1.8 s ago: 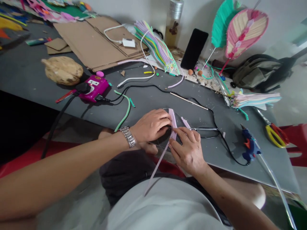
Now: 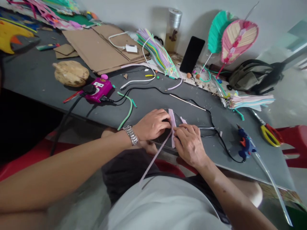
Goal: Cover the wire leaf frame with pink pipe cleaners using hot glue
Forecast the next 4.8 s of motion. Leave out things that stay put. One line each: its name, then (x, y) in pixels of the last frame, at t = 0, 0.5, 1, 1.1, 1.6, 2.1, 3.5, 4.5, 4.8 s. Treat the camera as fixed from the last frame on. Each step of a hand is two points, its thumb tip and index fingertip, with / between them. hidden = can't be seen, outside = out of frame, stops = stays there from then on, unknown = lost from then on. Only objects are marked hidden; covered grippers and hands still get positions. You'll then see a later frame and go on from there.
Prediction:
pink pipe cleaner: (157, 155) (155, 157) (155, 157) (155, 156) (154, 157) (155, 156) (163, 163) (167, 166) (171, 165)
left hand: (166, 127)/(169, 129) (167, 129)/(168, 130) (166, 125)/(168, 127) (167, 127)/(169, 127) (169, 120)/(166, 124) (154, 124)/(144, 130) (174, 150)/(173, 140) (167, 149)/(168, 150) (170, 150)/(171, 150)

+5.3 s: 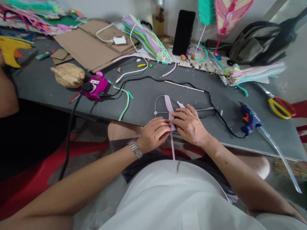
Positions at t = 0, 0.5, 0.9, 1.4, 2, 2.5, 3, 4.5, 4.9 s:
pink pipe cleaner: (173, 147) (178, 150) (182, 145) (177, 146) (175, 146) (178, 145) stops
blue hot glue gun: (250, 119) (250, 119) (250, 119) (250, 119) (250, 119) (250, 119) (250, 119) (250, 120) (260, 119)
left hand: (169, 132)/(172, 132) (170, 132)/(175, 129) (174, 132)/(176, 127) (175, 132)/(175, 126) (172, 132)/(173, 129) (170, 134)/(169, 135) (162, 131)/(161, 136) (164, 124)/(176, 125) (164, 124)/(176, 125)
right hand: (177, 125)/(171, 124) (177, 124)/(171, 124) (178, 121)/(171, 120) (177, 121)/(171, 120) (175, 121)/(171, 119) (174, 122)/(171, 119) (175, 123)/(172, 120) (246, 120)/(251, 133) (255, 118)/(259, 125)

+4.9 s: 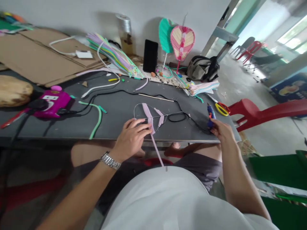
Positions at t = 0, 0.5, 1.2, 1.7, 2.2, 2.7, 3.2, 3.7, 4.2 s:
blue hot glue gun: (212, 118) (215, 118) (170, 132) (167, 133) (166, 134) (165, 132) (166, 132) (166, 133) (168, 133)
right hand: (209, 117)/(212, 122) (207, 126)/(204, 125) (170, 139)/(172, 139) (169, 140)/(173, 141) (168, 140)/(174, 142) (167, 139)/(173, 142) (167, 139)/(174, 143) (167, 140)/(177, 143) (169, 140)/(176, 142)

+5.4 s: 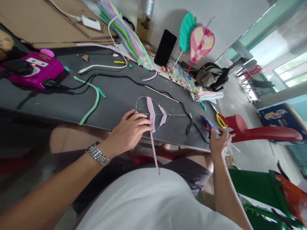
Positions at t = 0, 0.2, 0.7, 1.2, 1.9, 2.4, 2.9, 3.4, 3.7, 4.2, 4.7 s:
pink pipe cleaner: (154, 152) (156, 152) (162, 152) (166, 122) (152, 113) stops
right hand: (212, 129)/(215, 131) (180, 148)/(181, 144) (153, 140)/(152, 139) (153, 130)/(153, 131) (152, 128)/(153, 131) (156, 130)/(153, 132) (155, 137)/(148, 136) (155, 139)/(149, 136) (155, 139)/(149, 136) (154, 136)/(151, 137) (157, 138)/(150, 137)

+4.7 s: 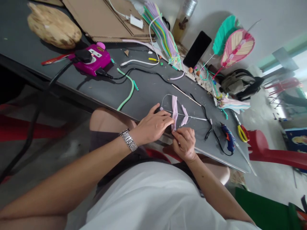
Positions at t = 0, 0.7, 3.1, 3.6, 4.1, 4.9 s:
wire leaf frame with pink strips: (177, 114) (177, 114) (174, 111) (171, 113) stops
pink pipe cleaner: (175, 113) (175, 113) (176, 112) (167, 110) (169, 109) (169, 110)
red and yellow scissors: (241, 130) (241, 130) (237, 147) (191, 140) (188, 136) (186, 139)
left hand: (167, 124)/(173, 125) (165, 126)/(173, 125) (169, 122)/(174, 120) (164, 120)/(173, 96) (164, 119)/(176, 101) (163, 119)/(174, 102)
right hand: (176, 137)/(171, 134) (176, 136)/(171, 134) (216, 158)/(221, 146) (193, 148)/(200, 147) (191, 144)/(197, 140) (190, 146)/(198, 144)

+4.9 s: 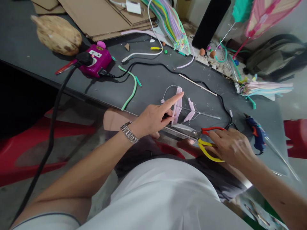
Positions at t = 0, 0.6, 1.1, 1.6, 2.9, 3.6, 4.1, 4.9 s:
wire leaf frame with pink strips: (180, 107) (181, 108) (178, 108) (178, 108) (178, 107) (227, 97) (211, 99) (226, 99)
pink pipe cleaner: (176, 105) (175, 103) (171, 100) (167, 97) (173, 113) (200, 135) (208, 143) (200, 123)
red and yellow scissors: (199, 136) (202, 139) hidden hidden (281, 132) stops

